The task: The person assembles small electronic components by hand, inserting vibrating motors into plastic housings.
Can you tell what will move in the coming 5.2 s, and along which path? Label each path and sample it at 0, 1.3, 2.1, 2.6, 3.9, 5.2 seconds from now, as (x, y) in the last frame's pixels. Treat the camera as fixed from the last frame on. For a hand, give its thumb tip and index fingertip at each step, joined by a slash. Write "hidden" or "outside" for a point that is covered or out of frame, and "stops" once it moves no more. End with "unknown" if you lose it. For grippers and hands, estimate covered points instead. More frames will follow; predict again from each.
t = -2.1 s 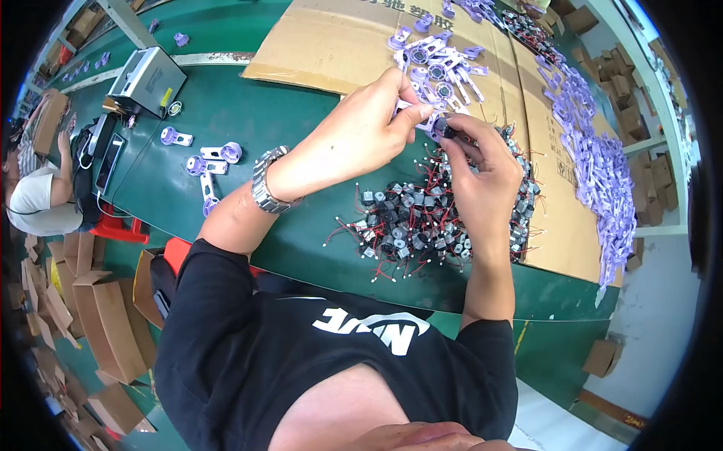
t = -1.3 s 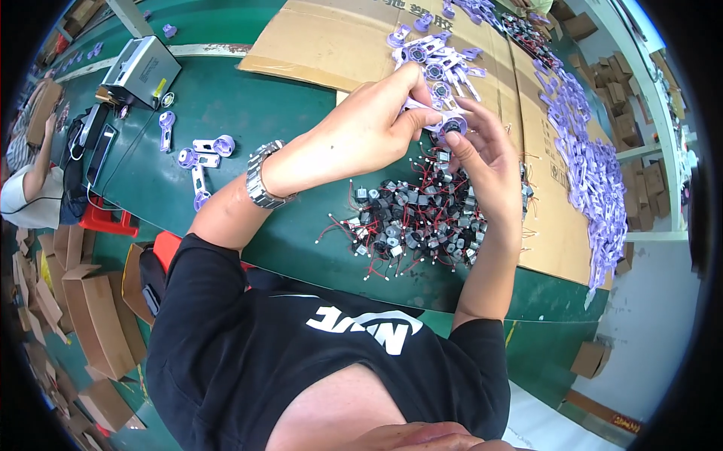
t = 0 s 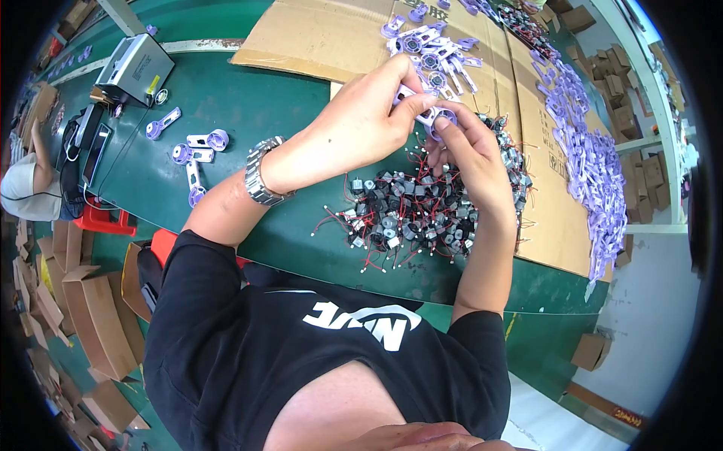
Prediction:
purple and white plastic housing: hidden hidden (351, 57) (410, 58) (415, 89) (417, 89)
left hand: (427, 103)/(410, 99) (239, 75)/(239, 68) (359, 61)/(355, 45) (414, 66)/(419, 50) (421, 97)/(434, 73) (417, 95)/(428, 72)
right hand: (439, 122)/(427, 109) (440, 74)/(439, 86) (418, 153)/(420, 150) (460, 113)/(445, 103) (432, 112)/(439, 108) (436, 115)/(442, 114)

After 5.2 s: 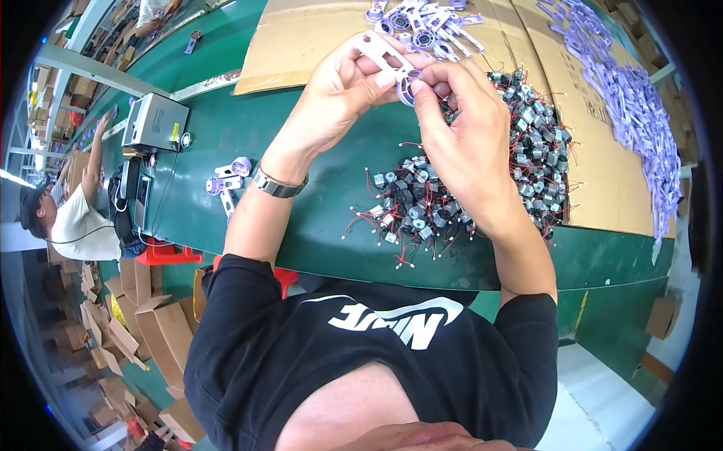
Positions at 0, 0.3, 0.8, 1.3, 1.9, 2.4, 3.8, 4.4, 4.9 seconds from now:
purple and white plastic housing: (392, 68) (394, 69) (396, 69) (382, 57) (385, 63) (392, 68) (400, 88) (399, 82) (378, 75)
small black wired motor: (448, 108) (450, 112) (454, 97) (437, 73) (411, 73) (425, 82) (421, 108) (426, 98) (403, 95)
left hand: (394, 74)/(401, 45) (395, 79)/(402, 49) (394, 78)/(398, 49) (380, 64)/(377, 39) (383, 69)/(386, 43) (398, 84)/(399, 49) (402, 108)/(406, 71) (398, 101)/(400, 64) (385, 95)/(389, 56)
right hand: (421, 89)/(427, 85) (421, 89)/(427, 84) (429, 86)/(424, 58) (421, 84)/(440, 35) (420, 74)/(417, 41) (428, 94)/(431, 70) (421, 113)/(404, 81) (416, 100)/(409, 78) (411, 84)/(387, 80)

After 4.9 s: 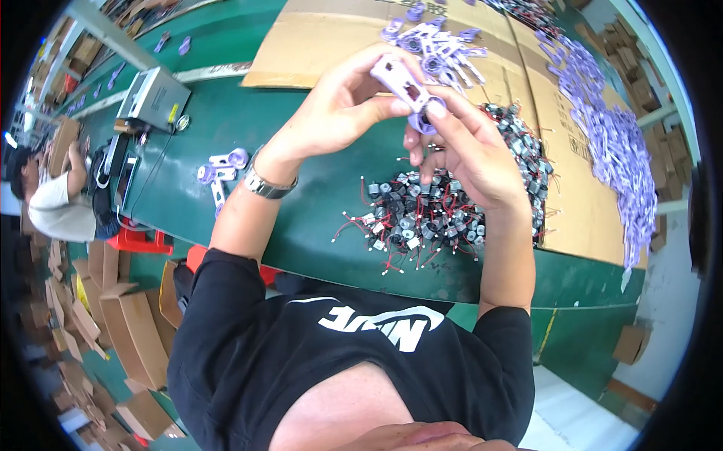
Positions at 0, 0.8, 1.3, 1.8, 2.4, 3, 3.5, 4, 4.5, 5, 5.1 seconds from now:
purple and white plastic housing: (408, 92) (232, 141) hidden hidden hidden hidden hidden hidden hidden hidden hidden
purple and white plastic housing: hidden hidden (369, 67) (402, 71) (411, 92) (413, 105) (412, 103) (406, 115) (407, 118) (406, 112) (407, 112)
small black wired motor: hidden hidden hidden (436, 119) (468, 119) (475, 122) (469, 125) (463, 127) stops
left hand: (412, 112)/(423, 78) (227, 152)/(219, 146) (363, 75)/(363, 77) (392, 56)/(392, 68) (404, 76)/(401, 83) (412, 88)/(405, 95) (405, 83)/(400, 92) (403, 97)/(396, 105) (410, 105)/(402, 110) (412, 95)/(403, 103) (415, 98)/(405, 106)
right hand: (437, 107)/(412, 98) (410, 124)/(406, 119) (381, 186)/(392, 174) (450, 105)/(449, 96) (446, 108)/(452, 106) (449, 110)/(457, 110) (440, 121)/(437, 109) (435, 147)/(427, 133) (427, 127)/(439, 108) (423, 125)/(442, 110) (426, 124)/(445, 111)

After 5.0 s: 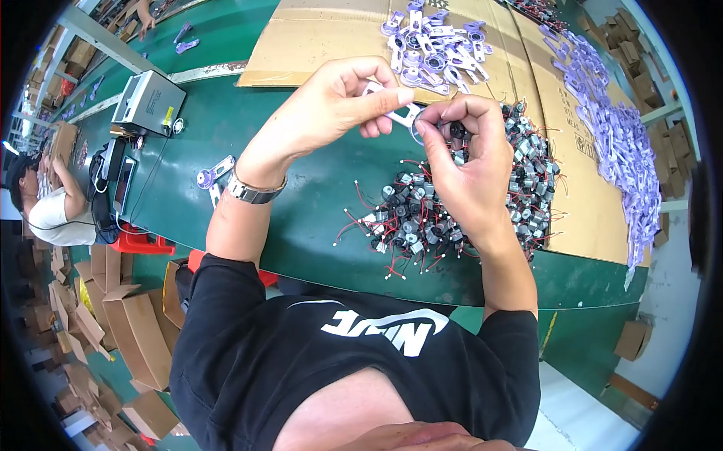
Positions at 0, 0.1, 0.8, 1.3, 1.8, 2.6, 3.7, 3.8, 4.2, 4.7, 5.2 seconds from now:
purple and white plastic housing: (401, 113) (402, 113) (407, 122) (405, 128) (404, 126) (402, 132) (397, 109) (400, 115) (399, 95) (393, 78) (394, 84)
small black wired motor: (456, 130) (457, 132) hidden hidden hidden hidden hidden (401, 151) (393, 138) (415, 130) hidden
left hand: (407, 95)/(398, 104) (410, 98)/(400, 107) (409, 106)/(395, 115) (407, 116)/(394, 121) (406, 114)/(394, 119) (405, 113)/(395, 120) (399, 95)/(387, 104) (403, 96)/(391, 105) (393, 81)/(384, 92) (385, 64)/(377, 78) (392, 71)/(380, 82)
right hand: (419, 126)/(440, 110) (423, 125)/(442, 111) (447, 157)/(431, 128) (448, 170)/(435, 147) (436, 145)/(439, 136) (431, 148)/(433, 138) (427, 143)/(420, 116) (438, 134)/(436, 107) (411, 157)/(426, 117) (396, 139)/(401, 112) (437, 120)/(425, 90)

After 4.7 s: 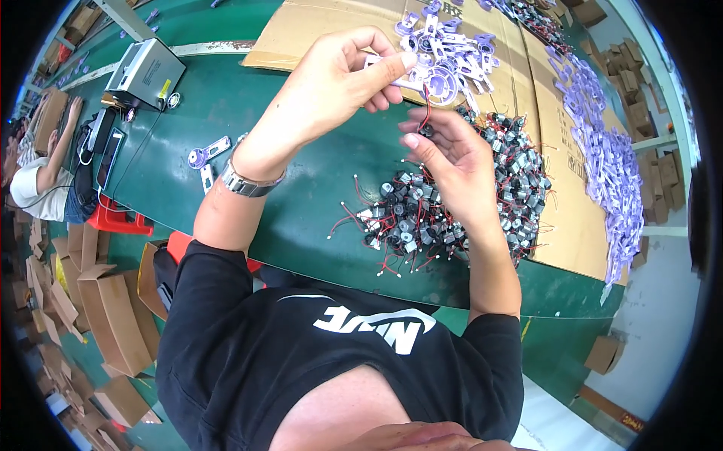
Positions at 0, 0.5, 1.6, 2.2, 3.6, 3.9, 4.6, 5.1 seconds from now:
purple and white plastic housing: (417, 79) (416, 84) (421, 101) (423, 100) (418, 102) (418, 107) (421, 110) (426, 111)
small black wired motor: (426, 132) hidden (487, 131) (474, 130) (447, 126) (448, 122) (445, 121) (447, 126)
left hand: (412, 64)/(399, 76) (417, 72)/(402, 81) (425, 82)/(408, 93) (426, 85)/(409, 96) (429, 95)/(408, 101) (434, 101)/(413, 107) (432, 93)/(413, 106) (439, 103)/(421, 110)
right hand: (408, 138)/(414, 113) (452, 125)/(445, 95) (462, 138)/(448, 90) (451, 126)/(461, 95) (445, 137)/(449, 112) (448, 135)/(451, 108) (444, 138)/(444, 108) (445, 134)/(438, 102)

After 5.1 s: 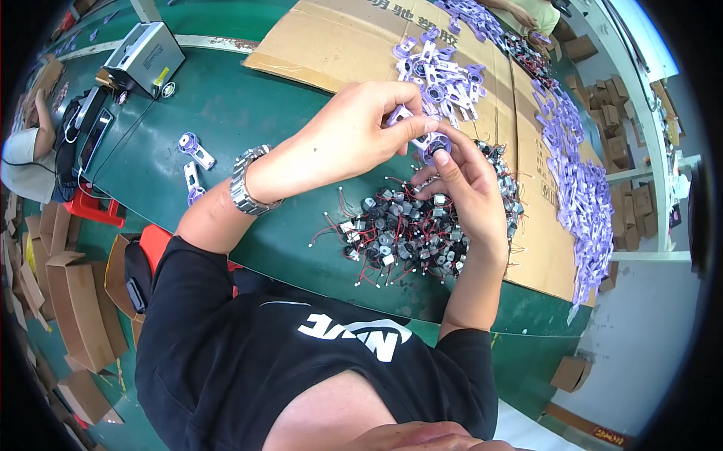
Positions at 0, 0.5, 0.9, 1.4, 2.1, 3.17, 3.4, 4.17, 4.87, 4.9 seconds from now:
purple and white plastic housing: (420, 134) (424, 151) (422, 139) (424, 142) hidden hidden hidden hidden hidden hidden
small black wired motor: (437, 150) (438, 166) (436, 153) (439, 156) hidden hidden hidden hidden hidden hidden
purple and white plastic housing: hidden hidden hidden hidden hidden (395, 95) (405, 97) (421, 107) (431, 114) (432, 115)
small black wired motor: hidden hidden hidden hidden hidden (422, 153) (444, 155) (449, 153) (442, 159) (443, 160)
left hand: (435, 128)/(416, 132) (437, 148)/(417, 145) (433, 130)/(412, 135) (434, 137)/(418, 138) (191, 151)/(211, 137) (388, 77)/(389, 74) (402, 72)/(413, 73) (421, 90)/(435, 91) (438, 107)/(448, 103) (438, 108)/(448, 103)
right hand: (435, 156)/(430, 126) (432, 162)/(426, 142) (430, 158)/(421, 135) (436, 155)/(426, 138) (457, 107)/(470, 87) (429, 143)/(427, 147) (449, 117)/(441, 119) (435, 126)/(438, 123) (436, 139)/(438, 138) (436, 140)/(438, 138)

